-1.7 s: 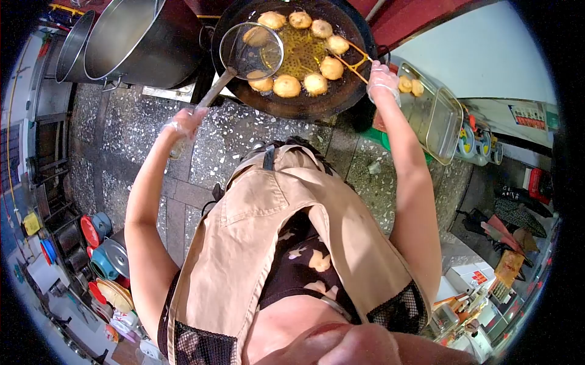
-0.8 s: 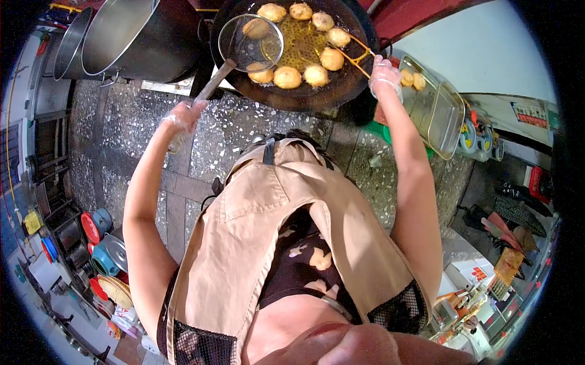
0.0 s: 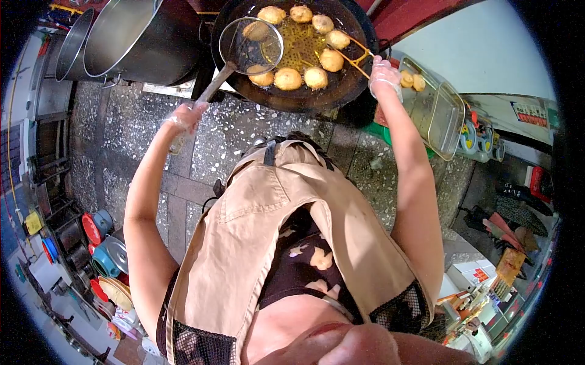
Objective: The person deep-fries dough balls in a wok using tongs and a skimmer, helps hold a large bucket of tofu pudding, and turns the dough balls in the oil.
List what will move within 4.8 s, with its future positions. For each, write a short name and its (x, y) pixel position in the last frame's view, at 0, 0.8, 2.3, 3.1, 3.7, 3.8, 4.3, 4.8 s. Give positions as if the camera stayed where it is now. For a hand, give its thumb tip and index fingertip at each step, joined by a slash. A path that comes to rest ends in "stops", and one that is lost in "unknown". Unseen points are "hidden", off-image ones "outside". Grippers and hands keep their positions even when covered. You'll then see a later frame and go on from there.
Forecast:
orange tongs: (359, 57) (359, 58) (356, 58) (357, 59) (357, 58) (357, 58) (356, 60) (336, 105)
left hand: (207, 103)/(196, 122) (207, 103)/(196, 122) (198, 94)/(187, 109) (197, 95)/(184, 114) (197, 95)/(186, 111) stops
right hand: (378, 70)/(380, 62) (378, 71)/(380, 62) (375, 74)/(377, 62) (376, 74)/(378, 63) (375, 72)/(377, 61) (375, 72)/(377, 61) (371, 83)/(381, 70) (351, 125)/(362, 113)

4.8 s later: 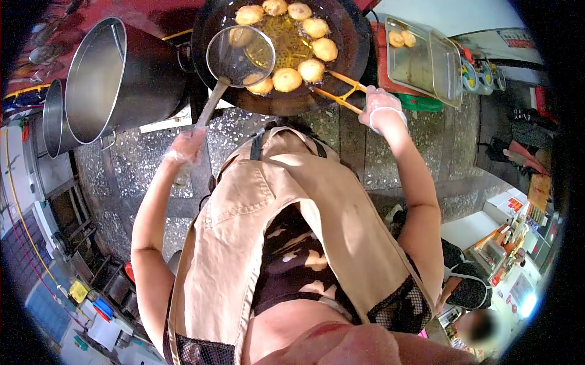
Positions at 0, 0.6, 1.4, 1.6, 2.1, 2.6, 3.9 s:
orange tongs: (346, 94) (324, 73) (325, 75) (323, 97) (322, 95) (339, 88) (354, 72)
golden dough ball: (312, 70) (289, 48) (275, 25) stops
golden dough ball: (286, 79) (286, 79) (286, 79) (286, 79) (283, 76) (293, 66) (294, 44)
right hand: (368, 110)/(374, 95) (340, 92)/(350, 76) (341, 103)/(354, 81) (343, 124)/(353, 95) (342, 116)/(350, 93) (348, 112)/(358, 102) (361, 97)/(377, 87)

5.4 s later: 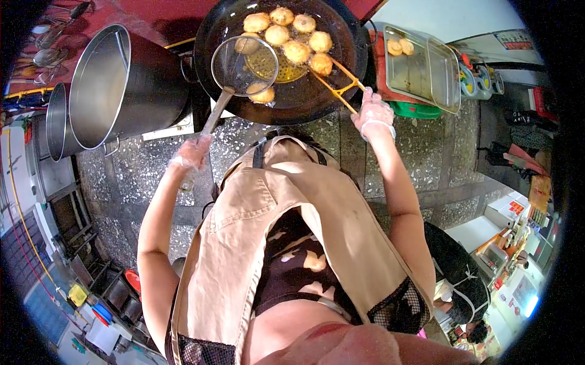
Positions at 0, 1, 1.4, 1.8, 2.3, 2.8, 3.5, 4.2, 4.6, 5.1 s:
orange tongs: (344, 89) (347, 92) (343, 94) (344, 97) (324, 99) (322, 97) (323, 96) (330, 92) (343, 98) (346, 101)
golden dough ball: (296, 52) (296, 52) (296, 52) (296, 52) (296, 52) (294, 68) (295, 67) (301, 59) (302, 53) (302, 53)
golden dough ball: (321, 64) (323, 66) (323, 67) (324, 68) (325, 72) stops
right hand: (357, 116)/(372, 90) (359, 122)/(377, 94) (355, 125)/(373, 97) (354, 128)/(374, 101) (337, 128)/(354, 99) (334, 124)/(350, 95) (336, 121)/(352, 94) (340, 121)/(359, 92) (351, 129)/(373, 102) (354, 134)/(376, 105)

